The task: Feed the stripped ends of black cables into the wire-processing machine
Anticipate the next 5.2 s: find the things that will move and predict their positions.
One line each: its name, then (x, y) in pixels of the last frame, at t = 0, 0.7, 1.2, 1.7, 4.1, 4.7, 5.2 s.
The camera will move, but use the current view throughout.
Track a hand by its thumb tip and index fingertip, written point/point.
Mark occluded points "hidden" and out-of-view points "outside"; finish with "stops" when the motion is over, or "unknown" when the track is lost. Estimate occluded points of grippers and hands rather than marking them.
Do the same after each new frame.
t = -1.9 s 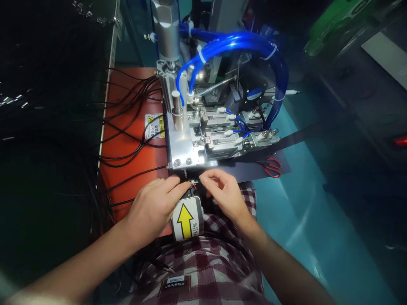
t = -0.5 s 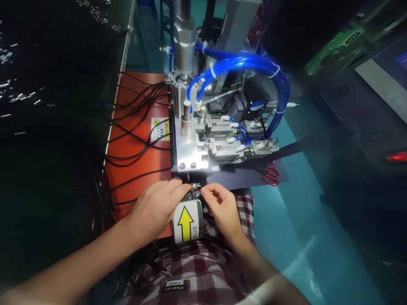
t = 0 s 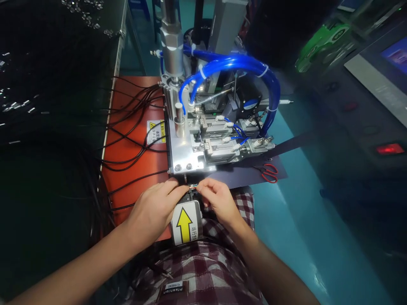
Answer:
black cable with stripped end: (126, 207) (125, 208) (125, 208) (126, 208) (136, 188) stops
black cable with stripped end: hidden hidden hidden hidden hidden (156, 233) (160, 224)
left hand: (180, 196)/(188, 190) (175, 197)/(183, 191) (172, 198)/(185, 191) (177, 197)/(189, 190) unknown
right hand: (198, 186)/(199, 192) (195, 181)/(198, 189) (195, 181)/(198, 190) (198, 178)/(198, 191) (216, 202)/(218, 214) (214, 215)/(195, 222) (205, 210)/(195, 216)

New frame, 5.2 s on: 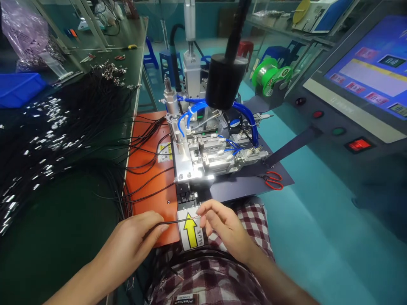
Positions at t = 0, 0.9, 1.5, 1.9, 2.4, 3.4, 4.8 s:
black cable with stripped end: (170, 222) (180, 215) (182, 212) (182, 210) (184, 207) (183, 212) (182, 207)
left hand: (165, 225)/(165, 237) (193, 212)/(193, 219) (195, 211)/(190, 217) (196, 208)/(192, 212) (197, 206)/(197, 202) (194, 212)/(192, 216) (194, 206)/(196, 208)
right hand: (205, 209)/(198, 216) (206, 200)/(203, 211) (196, 209)/(199, 214) (196, 208)/(198, 214) (197, 209)/(198, 215) (209, 206)/(206, 209) (195, 208)/(198, 216)

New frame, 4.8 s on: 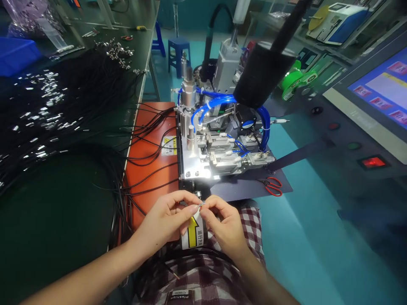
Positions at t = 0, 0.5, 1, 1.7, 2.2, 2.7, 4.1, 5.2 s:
black cable with stripped end: (187, 205) (188, 209) (188, 210) (189, 209) (188, 208) (188, 209) (189, 216) (190, 213)
left hand: (201, 206)/(202, 208) (202, 208)/(198, 212) (203, 212)/(201, 213) (202, 210)/(200, 211) (204, 208)/(201, 209) (203, 211)/(201, 211) (198, 216)/(203, 218) (204, 214)/(200, 220)
right hand: (201, 208)/(202, 216) (206, 209)/(204, 211) (208, 209)/(208, 211) (209, 213)/(207, 215) (213, 207)/(212, 212) (209, 213)/(206, 209) (211, 217)/(210, 225) (204, 209)/(208, 214)

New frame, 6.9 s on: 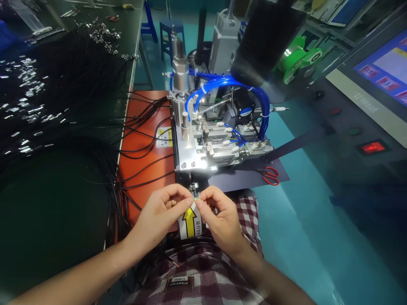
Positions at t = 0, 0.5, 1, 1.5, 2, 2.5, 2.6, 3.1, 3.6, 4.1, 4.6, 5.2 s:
black cable with stripped end: hidden (185, 198) (184, 198) (190, 189) (194, 185) (189, 175) (188, 173) (187, 170) (187, 171) (187, 173) (184, 175) (183, 176)
left hand: (197, 198)/(193, 204) (197, 197)/(193, 205) (198, 200)/(194, 206) (199, 201)/(198, 201) (195, 199)/(196, 203) (185, 188)/(194, 187) (184, 190)/(196, 186) (182, 192)/(196, 185) (184, 192)/(196, 185) (184, 192)/(194, 186) stops
right hand: (198, 200)/(199, 206) (198, 198)/(200, 202) (198, 198)/(199, 205) (198, 199)/(200, 206) (199, 198)/(202, 206) (201, 183)/(203, 188) (200, 182)/(203, 188) (200, 181)/(203, 188) (201, 182)/(203, 188) (203, 181)/(202, 184) (203, 181)/(202, 186) (196, 180)/(197, 185)

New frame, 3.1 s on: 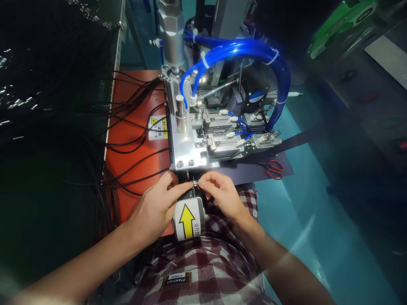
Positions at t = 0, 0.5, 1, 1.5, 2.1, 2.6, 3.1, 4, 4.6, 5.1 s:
black cable with stripped end: (178, 187) (178, 188) (178, 187) (177, 189) (175, 189) (175, 188) (175, 189) (175, 188) (176, 187) (136, 163)
left hand: (178, 193)/(194, 184) (180, 193)/(194, 184) (181, 193)/(191, 185) (179, 193)/(192, 186) (180, 193)/(189, 187) (179, 193)/(190, 187) (179, 192)/(189, 187) (178, 194)/(189, 186) (177, 195)/(190, 185) (144, 213)/(161, 193)

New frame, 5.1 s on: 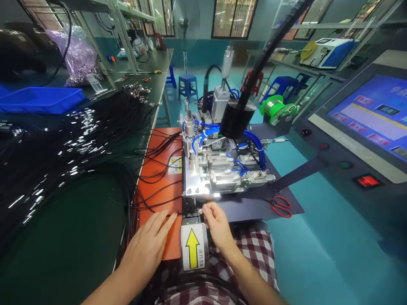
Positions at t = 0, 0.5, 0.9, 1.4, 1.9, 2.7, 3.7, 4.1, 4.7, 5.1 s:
black cable with stripped end: hidden hidden (131, 226) (167, 216) (192, 221) stops
left hand: (161, 232)/(176, 216) (167, 215)/(177, 201) (133, 246)/(131, 264) (148, 217)/(151, 217) (205, 226)/(211, 223) (205, 225)/(204, 232) (206, 226)/(203, 233) (205, 224)/(202, 231) (205, 222)/(205, 224) (203, 223)/(200, 228)
right hand: (204, 204)/(205, 215) (219, 209)/(216, 219) (228, 213)/(228, 224) (206, 236)/(207, 218) (214, 230)/(214, 222) (212, 222)/(212, 234) (211, 218)/(214, 230) (206, 223)/(211, 228) (203, 225)/(205, 231) (200, 229)/(199, 235)

